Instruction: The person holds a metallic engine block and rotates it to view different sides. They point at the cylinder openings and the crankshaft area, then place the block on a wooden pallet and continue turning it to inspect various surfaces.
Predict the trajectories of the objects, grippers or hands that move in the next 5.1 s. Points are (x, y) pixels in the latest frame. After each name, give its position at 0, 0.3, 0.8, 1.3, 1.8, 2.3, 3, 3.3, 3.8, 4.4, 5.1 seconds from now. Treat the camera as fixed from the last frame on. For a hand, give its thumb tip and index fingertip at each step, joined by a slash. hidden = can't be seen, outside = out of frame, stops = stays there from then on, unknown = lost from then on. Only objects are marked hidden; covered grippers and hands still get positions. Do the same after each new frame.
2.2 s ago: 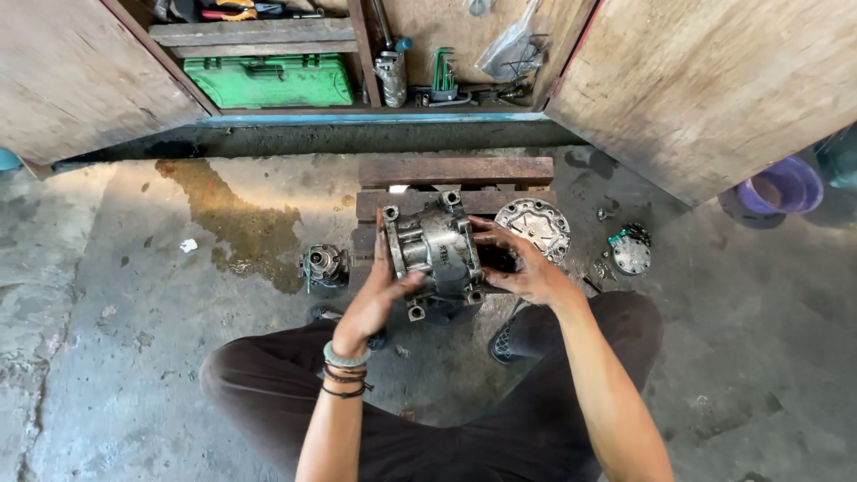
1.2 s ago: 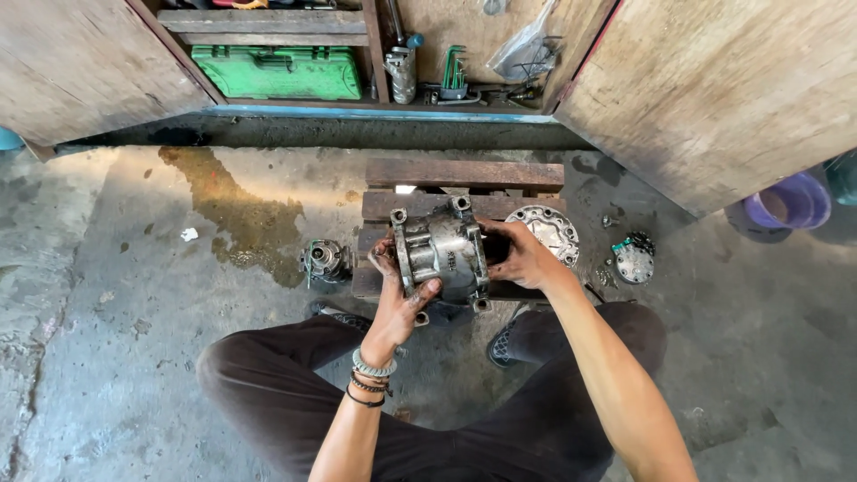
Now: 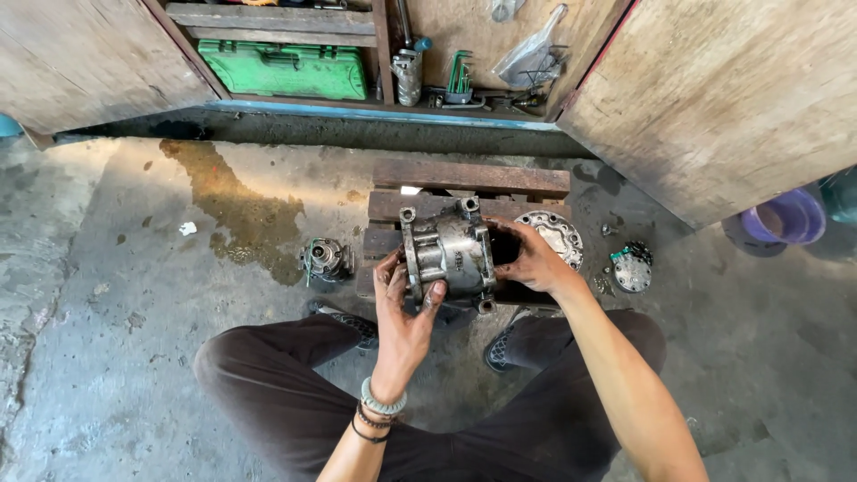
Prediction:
metal engine block with cylinder bores: (447, 256) (445, 252) (452, 252) (454, 252) (450, 250) (451, 243) (455, 250) (457, 253) (464, 263) (445, 256) (457, 260)
left hand: (444, 283)/(428, 260) (449, 287)/(418, 247) (420, 310)/(426, 279) (464, 304)/(444, 272) (464, 293)/(443, 280) (482, 279)/(459, 275) (483, 313)/(492, 271) (485, 318)/(490, 275) (442, 289)/(404, 254) (419, 267)/(401, 246) (428, 273)/(398, 241)
right hand: (480, 280)/(487, 228) (476, 273)/(485, 226) (489, 267)/(495, 222) (493, 267)/(500, 223) (488, 266)/(498, 226) (517, 250)/(486, 232) (503, 281)/(494, 232) (500, 281)/(492, 235) (505, 297)/(502, 233) (494, 304)/(527, 235) (503, 284)/(489, 284)

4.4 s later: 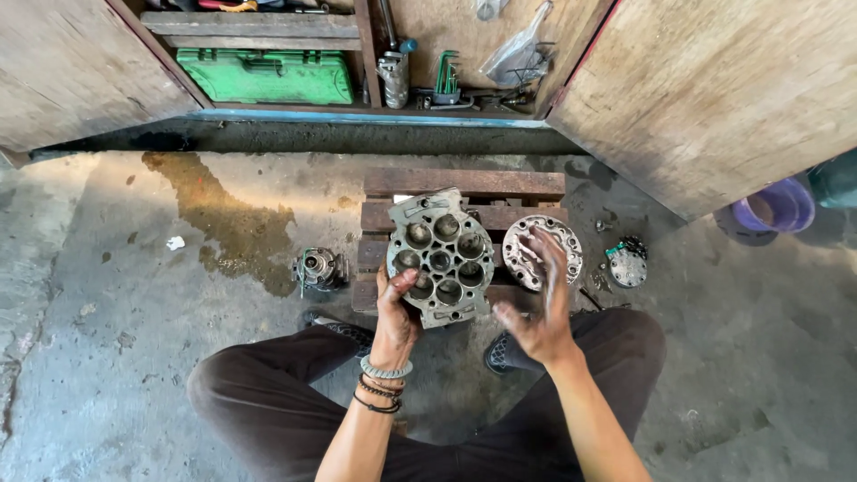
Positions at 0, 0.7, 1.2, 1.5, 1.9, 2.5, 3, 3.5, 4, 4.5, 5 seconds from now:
metal engine block with cylinder bores: (439, 258) (452, 262) (452, 261) (452, 261) (456, 266) stops
left hand: (414, 271)/(395, 249) (423, 277)/(392, 244) (423, 278)/(397, 245) (424, 279)/(395, 246) (433, 286)/(396, 249) (439, 288)/(394, 247) (438, 285)/(397, 243) (441, 281)/(400, 237) (440, 289)/(409, 229) (453, 291)/(421, 219) (449, 286)/(417, 221)
right hand: (490, 308)/(522, 236) (499, 287)/(484, 287) (497, 288)/(486, 289) (506, 304)/(483, 279) (502, 262)/(508, 213) (496, 268)/(485, 233) (482, 273)/(483, 210) (475, 255)/(492, 169) (454, 252)/(456, 218) (461, 245)/(458, 215) (467, 242)/(467, 186)

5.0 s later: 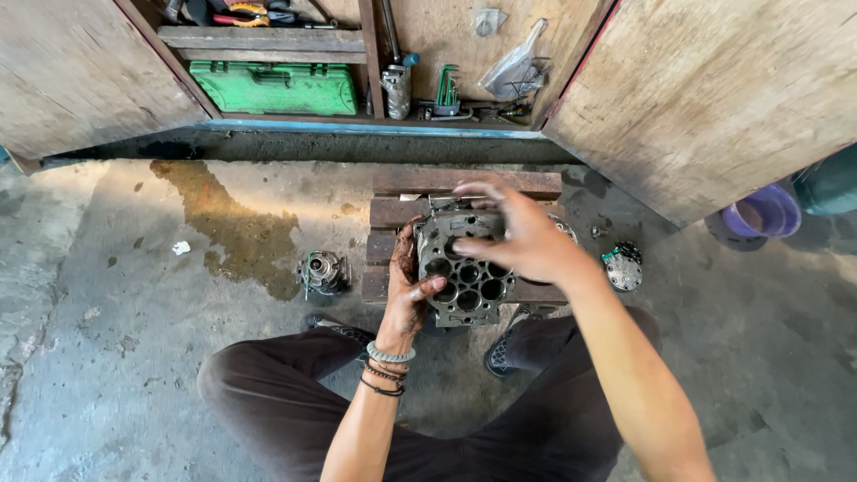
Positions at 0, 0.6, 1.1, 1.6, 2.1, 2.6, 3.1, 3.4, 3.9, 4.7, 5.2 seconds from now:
left hand: (452, 283)/(421, 222) (445, 280)/(416, 223) (450, 279)/(409, 222) (448, 282)/(406, 227) (450, 285)/(409, 226) (448, 283)/(411, 226) (445, 280)/(409, 224) (440, 279)/(408, 225) (440, 273)/(408, 224) stops
right hand: (469, 240)/(468, 188) (479, 270)/(502, 208) (473, 271)/(502, 210) (481, 251)/(486, 196) (489, 246)/(492, 227) (488, 241)/(495, 224) (498, 249)/(502, 213) (496, 258)/(502, 210) (499, 259)/(499, 219) (497, 284)/(498, 224) (488, 280)/(497, 227)

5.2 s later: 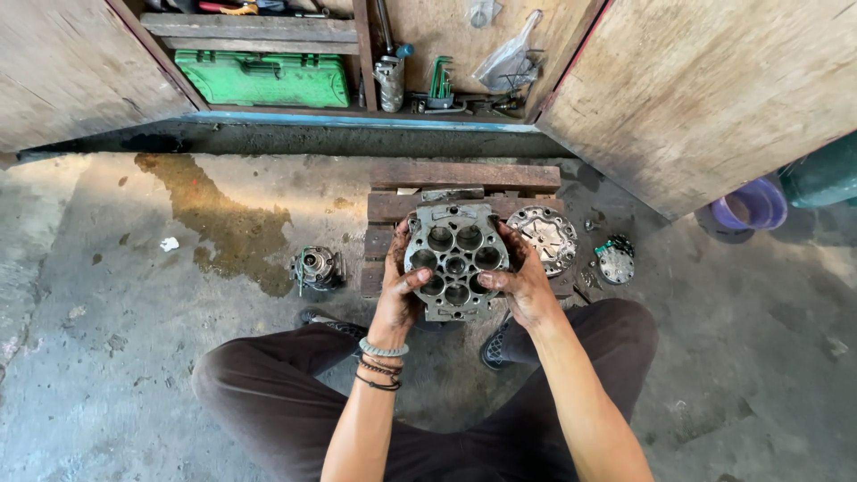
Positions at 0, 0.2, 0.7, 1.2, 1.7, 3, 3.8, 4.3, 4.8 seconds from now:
metal engine block with cylinder bores: (455, 256) (456, 255) (455, 260) (470, 265) (479, 248) (481, 240) (477, 234) (484, 229) (485, 223)
left hand: (428, 269)/(402, 222) (420, 265)/(403, 220) (414, 260)/(404, 208) (418, 283)/(419, 210) (451, 256)/(409, 207) (467, 260)/(466, 164) (482, 248)/(488, 168) stops
right hand: (481, 280)/(489, 224) (484, 278)/(491, 224) (480, 277)/(483, 215) (487, 270)/(477, 203) (483, 252)/(483, 188) (489, 256)/(480, 173) (486, 248)/(477, 168) (507, 231)/(496, 143) (512, 252)/(509, 165)

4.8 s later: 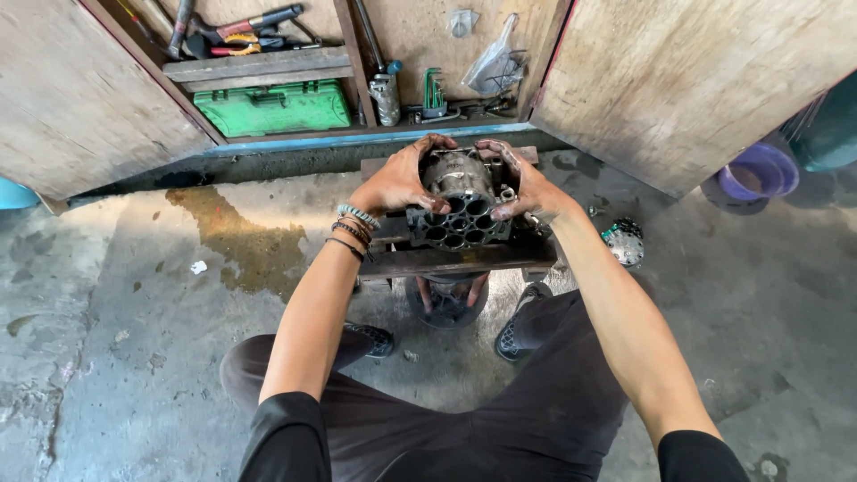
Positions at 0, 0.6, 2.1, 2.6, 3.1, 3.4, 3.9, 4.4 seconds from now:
metal engine block with cylinder bores: (459, 197) (451, 197) (447, 195) (445, 194) (443, 211) (444, 208) (452, 211) (454, 212)
left hand: (455, 210)/(457, 145) (444, 210)/(447, 143) (438, 218)/(428, 148) (439, 228)/(431, 153) (418, 249)/(423, 172) (425, 247)/(429, 166) (424, 258)/(423, 173) (423, 253)/(428, 178)
right hand: (489, 223)/(479, 144) (484, 217)/(477, 138) (478, 209)/(474, 185) (474, 221)/(488, 175) (489, 248)/(483, 162) (488, 253)/(483, 166) (493, 261)/(492, 173) (494, 263)/(496, 176)

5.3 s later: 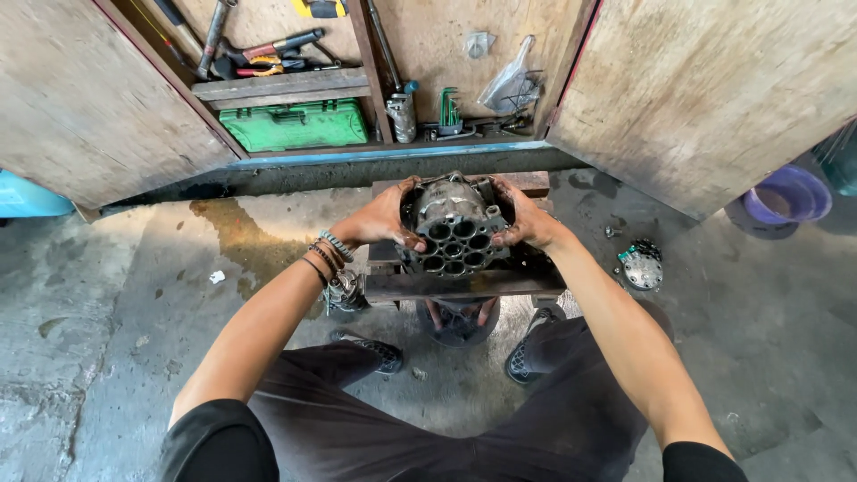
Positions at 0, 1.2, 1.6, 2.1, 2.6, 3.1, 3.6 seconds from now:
metal engine block with cylinder bores: (454, 228) (448, 232) (444, 225) (440, 234) (440, 240) (441, 240) (448, 248)
left hand: (427, 252)/(431, 193) (412, 275)/(425, 193) (414, 240)/(432, 229) (406, 248)/(428, 235) (408, 256)/(431, 248) (420, 263)/(435, 257) (423, 289)/(431, 221)
right hand: (493, 251)/(482, 183) (496, 262)/(491, 194) (494, 238)/(471, 229) (495, 266)/(469, 230) (476, 239)/(481, 208) (475, 248)/(480, 225) (460, 197)/(468, 192)

